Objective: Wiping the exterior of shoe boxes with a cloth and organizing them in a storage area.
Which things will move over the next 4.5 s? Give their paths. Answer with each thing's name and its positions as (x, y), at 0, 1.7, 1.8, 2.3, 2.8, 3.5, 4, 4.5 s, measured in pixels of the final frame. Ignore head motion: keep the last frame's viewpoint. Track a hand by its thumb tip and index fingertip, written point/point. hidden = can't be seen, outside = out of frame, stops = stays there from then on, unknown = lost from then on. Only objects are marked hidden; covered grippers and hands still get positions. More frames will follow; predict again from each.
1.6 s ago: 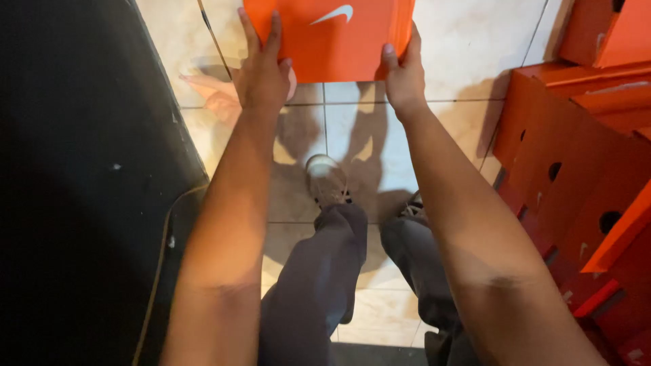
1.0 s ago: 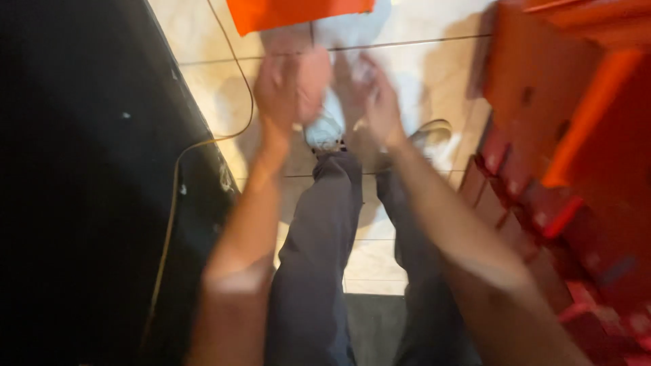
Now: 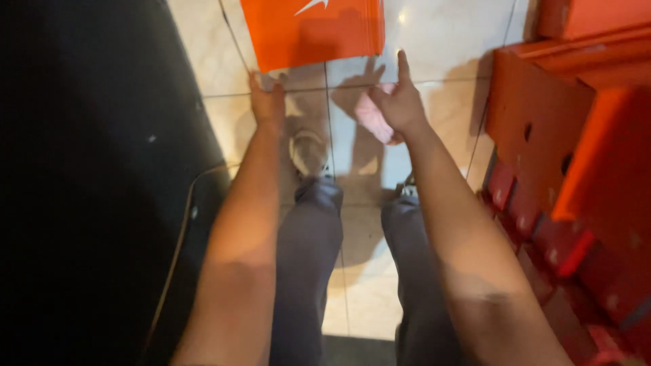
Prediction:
small orange Nike shoe box: (600, 16) (600, 16) (600, 16) outside outside (617, 84) outside hidden
left hand: (276, 86)/(253, 71) outside/(644, 23) outside (637, 8)/(599, 4) (603, 41)/(574, 29) (559, 165)/(498, 129) unknown

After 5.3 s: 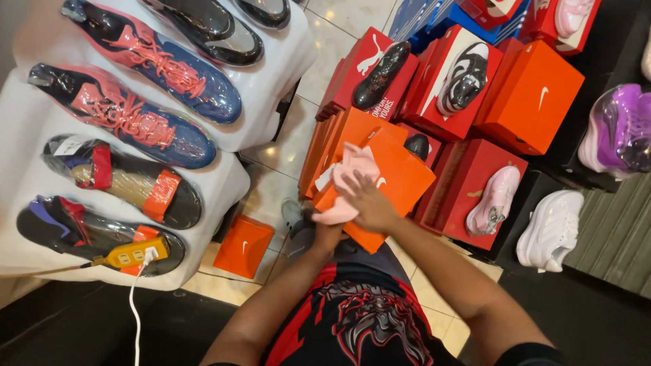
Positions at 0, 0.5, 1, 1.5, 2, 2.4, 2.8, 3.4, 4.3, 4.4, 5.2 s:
pink cloth: (348, 183) (297, 198) (356, 184) (391, 140) (383, 215) (401, 256) (337, 234) (352, 245) (337, 205) (361, 203) (459, 290)
small orange Nike shoe box: (378, 187) (366, 182) (375, 184) (370, 187) (374, 173) (382, 183) (376, 182) (367, 173) (371, 179) (370, 178) (404, 210)
left hand: (348, 217)/(321, 205) (341, 207)/(317, 199) (342, 206)/(315, 198) (340, 208)/(308, 200) (343, 202)/(306, 200) (356, 229)/(334, 222) (326, 226)/(313, 221) (347, 223)/(347, 230) (318, 200)/(310, 187) (320, 202)/(311, 190) (354, 172)/(346, 158)
right hand: (348, 211)/(337, 187) (303, 217)/(298, 209) (354, 218)/(343, 191) (390, 144)/(389, 143) (385, 226)/(382, 208) (401, 248)/(390, 245) (378, 201)/(384, 154) (373, 198)/(373, 155) (342, 211)/(336, 195) (366, 211)/(365, 198) (464, 255)/(471, 236)

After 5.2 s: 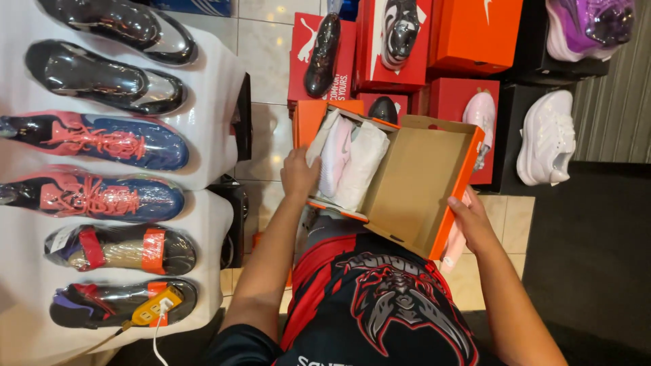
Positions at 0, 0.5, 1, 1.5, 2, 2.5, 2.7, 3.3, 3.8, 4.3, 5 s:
pink cloth: (456, 236) (461, 235) (475, 238) (471, 235) (480, 159) (414, 180) (417, 177) (440, 179) (402, 160) (308, 187) (317, 217)
small orange Nike shoe box: (376, 178) (380, 179) (392, 179) (388, 176) (375, 173) (388, 182) (387, 181) (385, 178) (389, 174) (394, 178) (348, 172)
white tissue paper: (358, 165) (356, 162) (363, 168) (356, 167) (373, 173) (367, 167) (373, 174) stops
left hand: (319, 159)/(308, 149) (364, 188)/(343, 164) (348, 150)/(348, 141) (354, 149)/(358, 135) (406, 204)/(414, 181) (377, 182)/(384, 167) (424, 191)/(424, 164) (443, 192)/(454, 171) (404, 162)/(406, 150) (308, 178)/(309, 173) (320, 198)/(327, 197)
right hand: (449, 200)/(452, 178) (450, 202)/(454, 182) (471, 203)/(469, 187) (464, 200)/(464, 184) (469, 176)/(484, 160) (457, 182)/(470, 160) (473, 178)/(479, 170) (472, 176)/(470, 164) (474, 176)/(475, 164) (481, 178)/(481, 165) (352, 171)/(375, 142)

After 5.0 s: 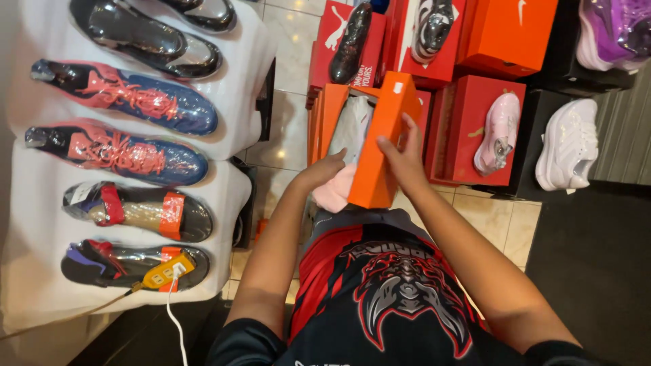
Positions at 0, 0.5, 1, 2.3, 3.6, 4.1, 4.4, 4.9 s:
pink cloth: (334, 189) (285, 214) (329, 203) (312, 323) (323, 298) (324, 298) (305, 309) (377, 302)
small orange Nike shoe box: (371, 142) (359, 141) (366, 144) (289, 282) (303, 283) (301, 282) (309, 266) (309, 266)
left hand: (339, 169)/(345, 171) (291, 198)/(299, 200) (327, 176)/(319, 173) (290, 313)/(296, 305) (313, 303)/(311, 304) (313, 304)/(311, 310) (297, 323)/(299, 319) (381, 325)/(357, 300)
right hand: (377, 139)/(401, 113) (331, 141)/(345, 113) (372, 132)/(402, 101) (305, 251)/(297, 231) (311, 267)/(308, 258) (312, 266)/(309, 254) (294, 286)/(288, 282) (384, 306)/(370, 281)

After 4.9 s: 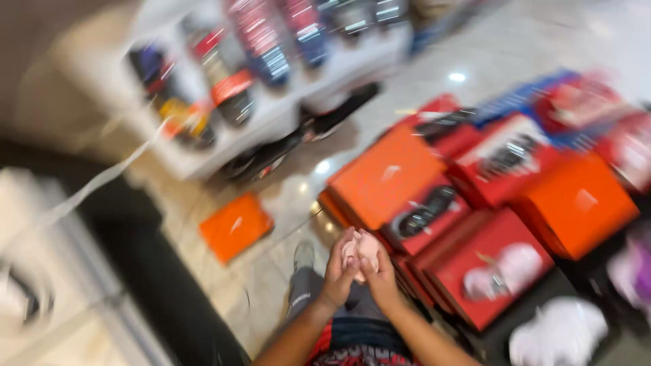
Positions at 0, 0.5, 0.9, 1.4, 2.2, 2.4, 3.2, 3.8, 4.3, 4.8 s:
pink cloth: (361, 250) (552, 325) outside outside (599, 351) (609, 345) outside (493, 209) (476, 170) (315, 224)
large orange Nike shoe box: (578, 203) (578, 203) (578, 203) (578, 203) (589, 200) (599, 210) (576, 279) (546, 262) (419, 227) (269, 248)
pale pink plastic-wrapped sneaker: (503, 271) (503, 271) (503, 271) (540, 271) (559, 269) stops
left hand: (357, 261)/(351, 232) (550, 334)/(559, 314) outside (649, 317)/outside (575, 204)/(561, 197) (581, 211)/(568, 208) (548, 305)/(519, 271) (500, 271)/(484, 245) (351, 231)/(348, 210) (220, 246)/(212, 241)
right hand: (361, 261)/(365, 236) (536, 328)/(558, 314) outside outside (614, 360)/(610, 351) (628, 355)/(624, 349) outside/(650, 267) (480, 224)/(469, 208) (480, 173)/(467, 174) (306, 241)/(311, 222)

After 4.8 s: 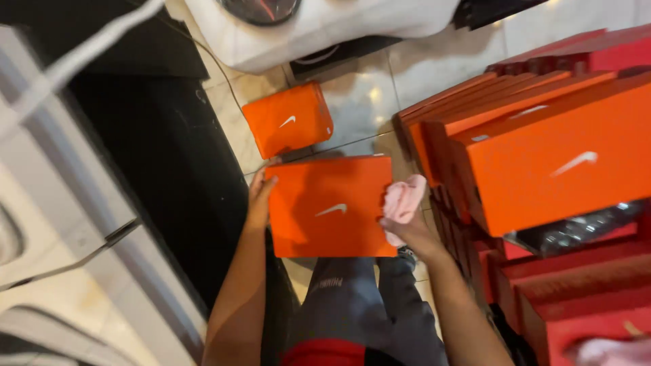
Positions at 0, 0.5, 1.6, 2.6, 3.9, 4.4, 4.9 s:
pink cloth: (403, 205) (333, 141) (345, 129) (346, 150) outside outside hidden
large orange Nike shoe box: (331, 207) (304, 150) (291, 155) (286, 156) (271, 92) stops
pale pink plastic-wrapped sneaker: (615, 353) hidden hidden hidden outside outside outside
left hand: (276, 171)/(271, 157) (267, 149)/(269, 151) (266, 147)/(273, 150) (269, 142)/(270, 148) outside outside outside
right hand: (379, 224)/(398, 195) (325, 150)/(332, 137) (342, 133)/(345, 131) (343, 154)/(348, 152) outside outside unknown

